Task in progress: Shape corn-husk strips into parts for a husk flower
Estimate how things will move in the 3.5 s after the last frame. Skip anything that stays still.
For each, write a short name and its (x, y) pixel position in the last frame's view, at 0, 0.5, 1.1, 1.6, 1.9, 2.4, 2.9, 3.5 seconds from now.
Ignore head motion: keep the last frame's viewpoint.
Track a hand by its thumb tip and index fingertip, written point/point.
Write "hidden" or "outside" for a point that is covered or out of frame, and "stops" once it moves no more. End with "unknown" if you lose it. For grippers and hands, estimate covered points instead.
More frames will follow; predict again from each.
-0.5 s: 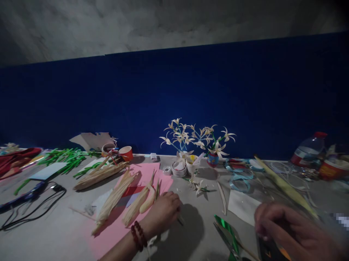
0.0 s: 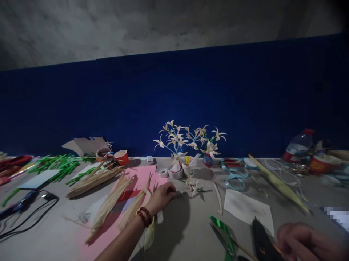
left hand: (178, 192)/(178, 189) (186, 203)/(187, 198) (197, 221)/(206, 212) (199, 230)/(207, 223) (199, 227)/(206, 224) (197, 221)/(199, 221) stops

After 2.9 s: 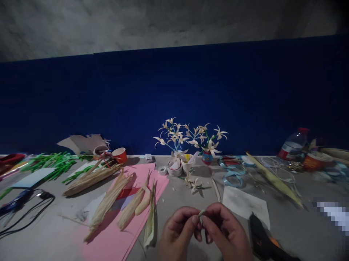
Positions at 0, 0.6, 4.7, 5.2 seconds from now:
left hand: (198, 215)/(199, 216) (200, 217)/(200, 218) outside unknown

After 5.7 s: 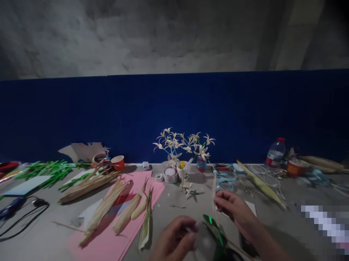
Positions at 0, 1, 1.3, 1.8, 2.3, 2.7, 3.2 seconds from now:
long pale corn-husk strip: (214, 191) (212, 224) (211, 227) (216, 224) (210, 220) (202, 222) (208, 222)
right hand: (212, 194)/(214, 201) (208, 226)/(208, 240) (207, 226)/(209, 244) (214, 221)/(215, 238) (204, 229)/(207, 245) (204, 239)/(206, 253) (203, 242)/(205, 256)

